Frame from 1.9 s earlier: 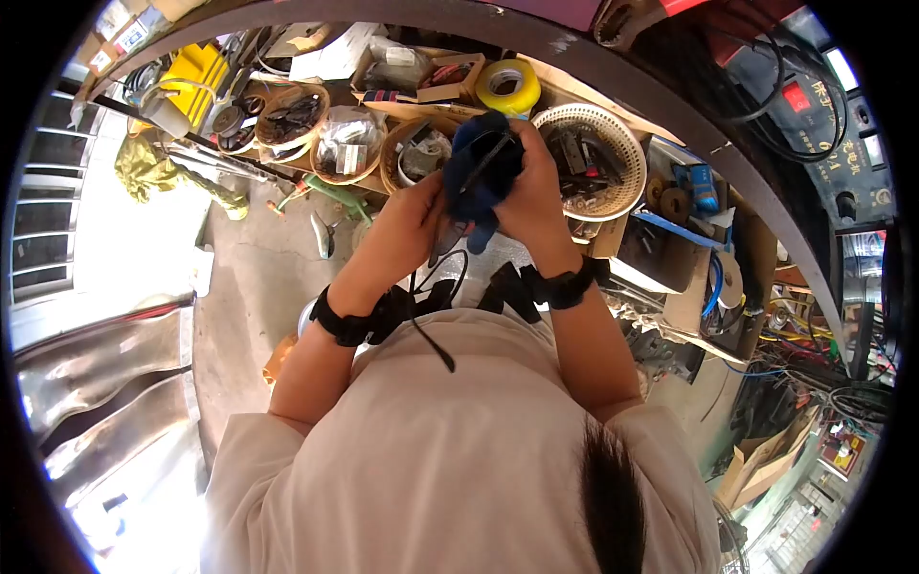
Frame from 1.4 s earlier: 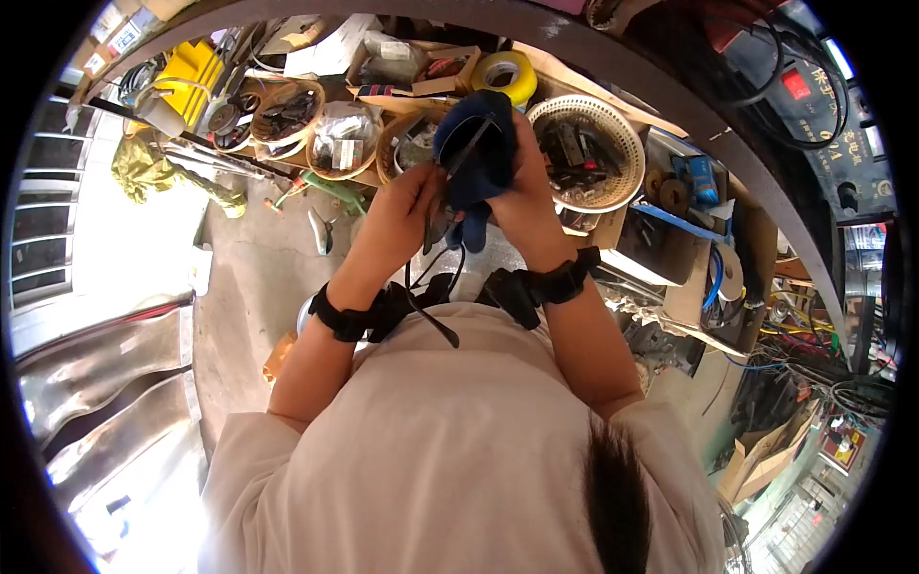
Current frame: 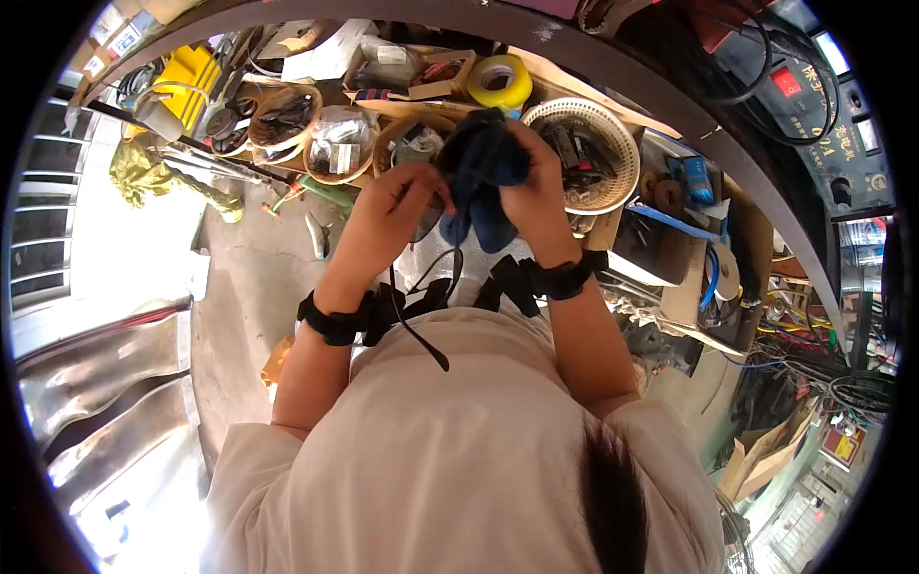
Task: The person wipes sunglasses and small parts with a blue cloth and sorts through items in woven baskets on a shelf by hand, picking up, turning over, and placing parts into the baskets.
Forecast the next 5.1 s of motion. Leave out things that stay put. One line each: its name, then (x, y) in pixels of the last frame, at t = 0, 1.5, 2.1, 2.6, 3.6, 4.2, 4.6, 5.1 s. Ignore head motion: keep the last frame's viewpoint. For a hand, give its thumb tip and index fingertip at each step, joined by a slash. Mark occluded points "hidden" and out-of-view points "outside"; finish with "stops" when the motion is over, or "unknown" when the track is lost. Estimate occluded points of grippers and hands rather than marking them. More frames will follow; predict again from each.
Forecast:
dark blue cloth: (484, 164) (583, 152) (468, 203) (457, 196) (454, 200) (434, 194) (445, 182) (428, 186)
dark sunglasses: (442, 187) (385, 154) (432, 140) (431, 143) (426, 148) (417, 144) (385, 129) (398, 137)
left hand: (432, 175)/(443, 194) (386, 167)/(402, 158) (424, 136)/(455, 132) (423, 153)/(447, 144) (407, 149)/(425, 147) (400, 145)/(419, 142) (377, 131)/(407, 117) (390, 159)/(397, 157)
right hand: (477, 164)/(487, 120) (627, 152)/(596, 118) (471, 207)/(456, 160) (445, 193)/(435, 162) (447, 189)/(431, 154) (423, 188)/(418, 147) (451, 176)/(443, 141) (422, 164)/(419, 144)

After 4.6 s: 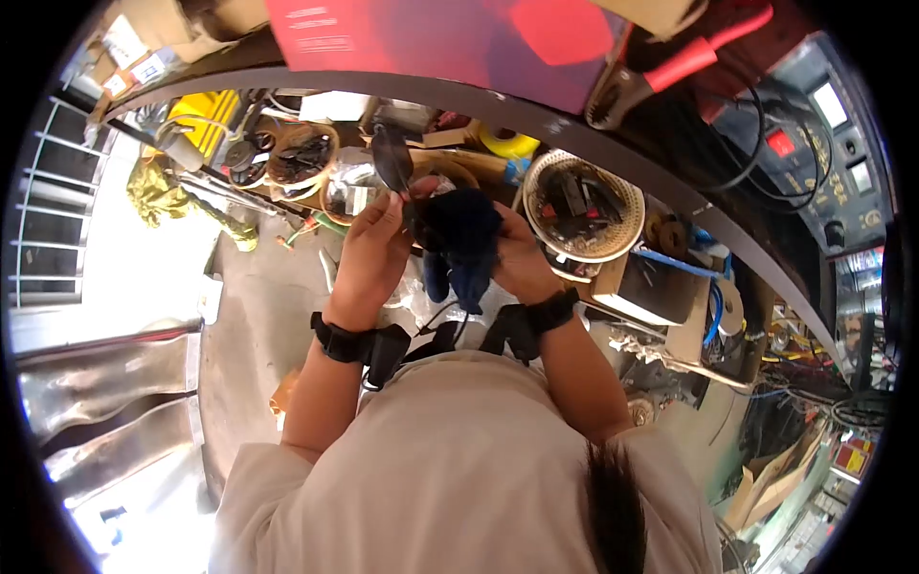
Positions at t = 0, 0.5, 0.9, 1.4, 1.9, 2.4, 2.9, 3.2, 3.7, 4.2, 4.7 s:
dark blue cloth: (459, 240) (443, 242) (400, 237) (460, 243) (501, 251) (509, 226) (561, 228) (612, 284) (681, 334) (676, 310) (608, 268)
dark sunglasses: (405, 192) (416, 198) (312, 204) (292, 159) (314, 156) hidden hidden hidden hidden hidden hidden
left hand: (397, 194)/(425, 180) (409, 219)/(415, 218) (304, 201)/(318, 200) (284, 168)/(263, 169) (308, 170)/(297, 168) (359, 156)/(362, 142) (533, 263)/(548, 232) (580, 327)/(611, 296) (532, 198)/(528, 183) (604, 228)/(602, 218) (584, 312)/(588, 305)
right hand: (465, 235)/(458, 200) (438, 221)/(435, 201) (409, 220)/(403, 203) (480, 232)/(482, 213) (528, 239)/(531, 219) (545, 239)/(531, 209) (555, 238)/(579, 214) (619, 281)/(617, 247) (680, 324)/(687, 308) (653, 305)/(660, 281) (589, 257)/(585, 244)

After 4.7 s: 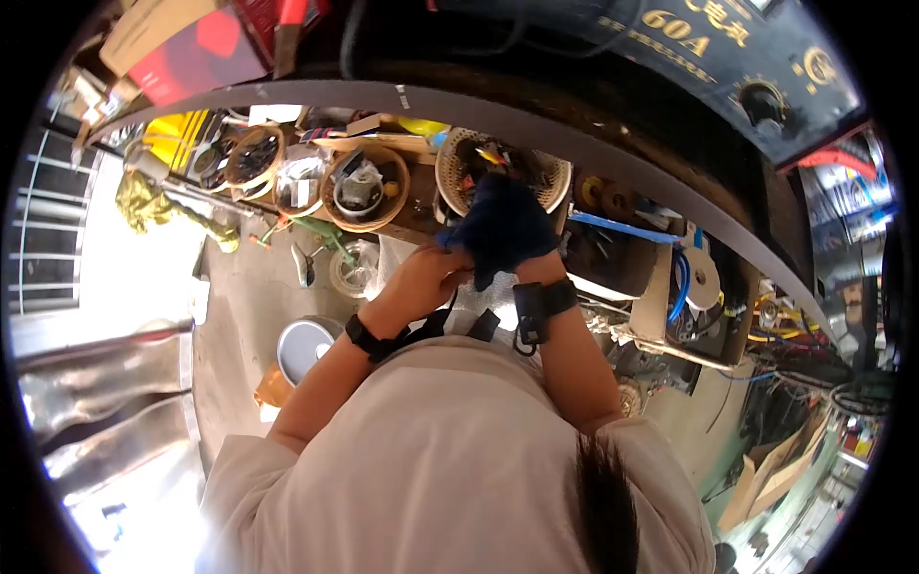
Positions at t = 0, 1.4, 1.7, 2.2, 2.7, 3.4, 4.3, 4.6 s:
dark blue cloth: (501, 227) (416, 273) (475, 246) (437, 262) (465, 254) (471, 257) (435, 286) (438, 274)
beige rectangular part with black wire: hidden (257, 232) (224, 254) (335, 250) hidden hidden (376, 286) (344, 262)
left hand: (466, 275)/(470, 266) (252, 240)/(270, 238) (209, 270)/(229, 266) (314, 248)/(333, 238) (407, 281)/(409, 248) (378, 296)/(355, 263) (335, 274)/(335, 247) (349, 265)/(338, 248)
right hand: (474, 216)/(472, 204) (392, 268)/(392, 242) (461, 238)/(456, 213) (428, 238)/(427, 209) (440, 243)/(428, 222) (448, 238)/(441, 234) (410, 289)/(410, 273) (406, 279)/(415, 261)

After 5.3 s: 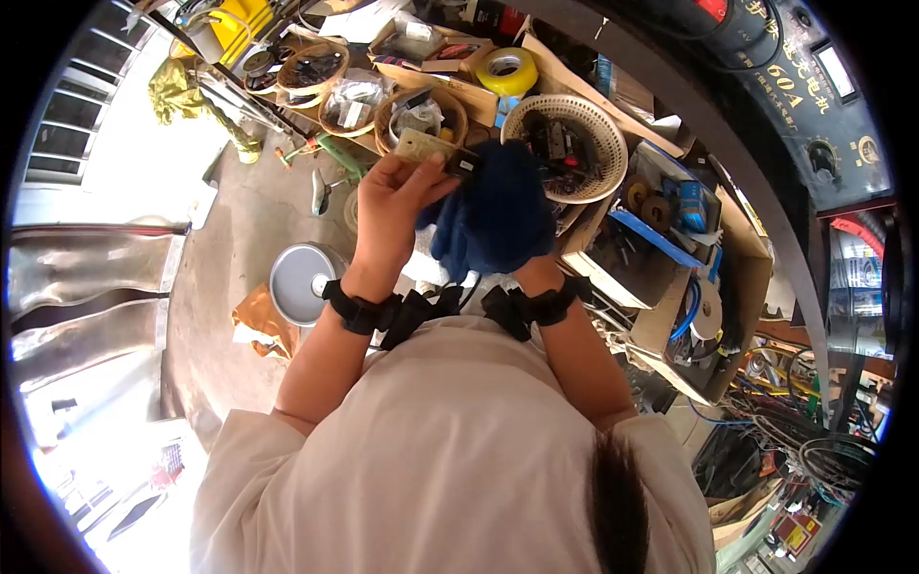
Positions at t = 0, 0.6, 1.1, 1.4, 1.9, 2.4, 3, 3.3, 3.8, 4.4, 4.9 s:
dark blue cloth: (492, 210) (538, 193) (539, 195) (528, 198) (534, 196) (529, 195) (560, 206) (523, 219) (478, 219) (481, 221) (517, 201)
beige rectangular part with black wire: (434, 154) (462, 165) (505, 181) (494, 160) (479, 171) (482, 180) (473, 155) (487, 168) (382, 256) (425, 225) (390, 232)
left hand: (436, 157)/(440, 152) (460, 177)/(451, 160) (485, 221)/(483, 179) (467, 200)/(475, 158) (457, 187)/(464, 142) (470, 187)/(471, 162) (433, 165)/(436, 143) (430, 161)/(444, 135) (354, 258)/(365, 228) (452, 231)/(445, 196) (370, 201)/(380, 210)
right hand: (471, 195)/(477, 162) (501, 184)/(507, 157) (510, 176)/(520, 151) (496, 180)/(505, 142) (509, 181)/(513, 157) (501, 189)/(508, 151) (542, 182)/(557, 168) (491, 200)/(503, 158) (457, 190)/(454, 184) (458, 206)/(452, 177) (507, 170)/(503, 164)

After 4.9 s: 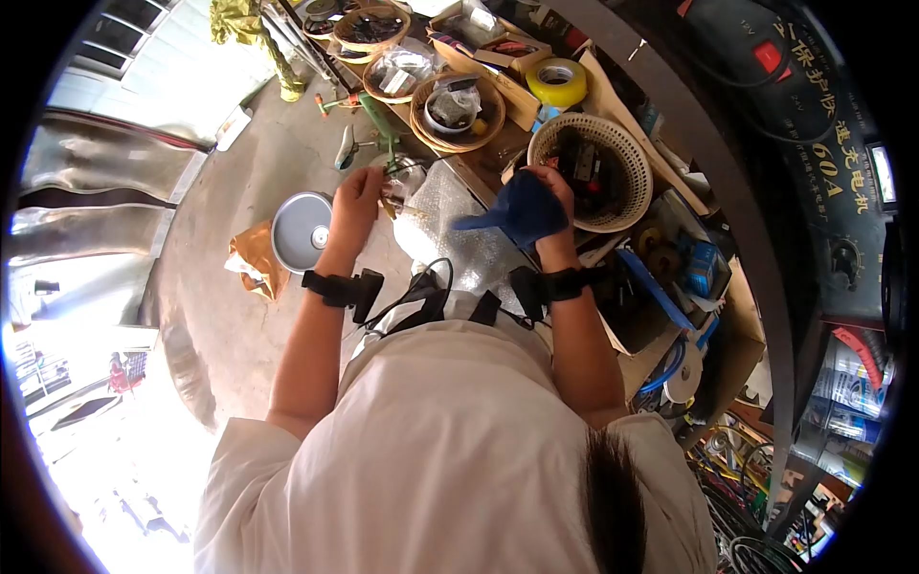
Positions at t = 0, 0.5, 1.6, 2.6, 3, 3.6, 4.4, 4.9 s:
dark blue cloth: (524, 210) (498, 226) (440, 210) (441, 192) (450, 192) (509, 247) (529, 254) (532, 185)
beige rectangular part with black wire: (391, 205) (415, 209) (420, 145) (427, 153) (426, 142) (415, 93) hidden hidden
left hand: (379, 170)/(388, 181) (415, 177)/(414, 173) (413, 116)/(435, 106) (433, 120)/(428, 108) (440, 155)/(443, 129) (423, 93)/(419, 91) (469, 113)/(467, 105) (496, 160)/(502, 154)
right hand: (523, 177)/(521, 170) (480, 202)/(506, 144) (431, 196)/(458, 139) (444, 170)/(445, 153) (446, 159)/(469, 139) (498, 217)/(521, 214) (532, 249)/(547, 247) (551, 188)/(564, 174)

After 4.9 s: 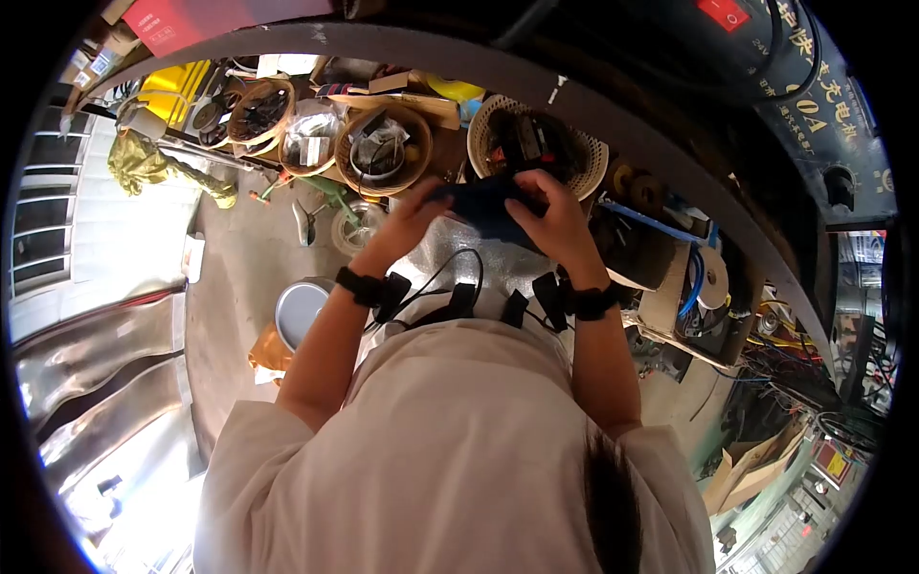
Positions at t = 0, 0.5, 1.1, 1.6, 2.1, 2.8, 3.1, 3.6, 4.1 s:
dark blue cloth: (492, 208) (510, 222) (648, 222) (682, 288) (674, 265) (582, 228) (569, 227) (583, 217) (572, 203)
left hand: (446, 202)/(448, 189) (532, 239)/(547, 228) (501, 187)/(493, 171) (528, 156)/(520, 144) (528, 144)/(528, 146) (542, 243)/(549, 253) (537, 245)/(539, 252) (551, 254)/(547, 260) (556, 255)/(549, 259)
right hand: (512, 204)/(517, 182) (486, 217)/(475, 205) (695, 254)/(676, 223) (737, 316)/(725, 276) (707, 277)/(693, 247) (555, 225)/(559, 206) (540, 228)/(537, 213) (560, 217)/(556, 209) (558, 197)/(560, 174)

